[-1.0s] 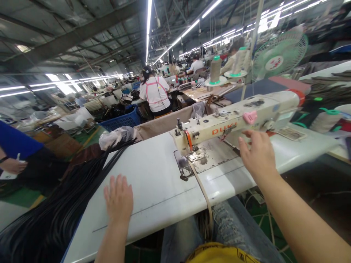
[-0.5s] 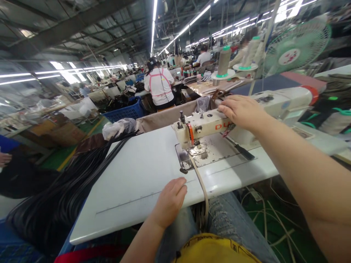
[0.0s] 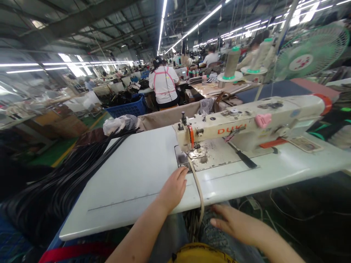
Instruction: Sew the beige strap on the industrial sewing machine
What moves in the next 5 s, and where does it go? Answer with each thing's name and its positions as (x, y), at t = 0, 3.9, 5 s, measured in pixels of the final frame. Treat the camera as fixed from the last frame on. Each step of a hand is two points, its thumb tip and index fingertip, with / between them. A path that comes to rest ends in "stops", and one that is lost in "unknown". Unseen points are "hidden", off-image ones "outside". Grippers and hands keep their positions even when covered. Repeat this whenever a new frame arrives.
beige strap: (200, 191) (199, 183) (203, 189)
left hand: (185, 180)/(189, 169) (193, 174)/(195, 169) (192, 174)/(194, 170)
right hand: (207, 218)/(206, 213) (210, 219)/(210, 221) (213, 221)/(215, 238)

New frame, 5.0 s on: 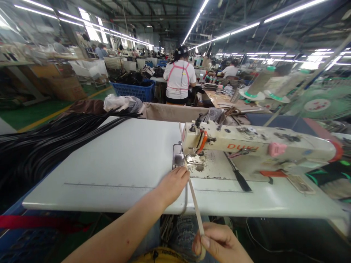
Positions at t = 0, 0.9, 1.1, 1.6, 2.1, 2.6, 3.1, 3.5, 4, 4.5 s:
beige strap: (194, 199) (192, 193) (193, 192) (188, 191) (188, 190) (189, 188) (192, 185) (192, 192) (192, 188) (191, 189)
black thread snips: (241, 179) (241, 179) (241, 179) (241, 179) (239, 172) (240, 175) stops
left hand: (185, 178)/(188, 175) (184, 178)/(189, 172) (184, 178)/(189, 173) (182, 179)/(188, 174) (180, 178)/(188, 173) (181, 178)/(189, 173) (184, 180)/(190, 174) (186, 180)/(191, 173) (188, 196)/(195, 189) unknown
right hand: (199, 237)/(195, 254) (199, 240)/(192, 253) (198, 235)/(191, 243) (241, 192)/(240, 182) (241, 184)/(236, 176) (193, 197)/(186, 190) (198, 202)/(191, 195) (192, 186)/(185, 180) (190, 179)/(184, 171) (188, 178)/(184, 171)

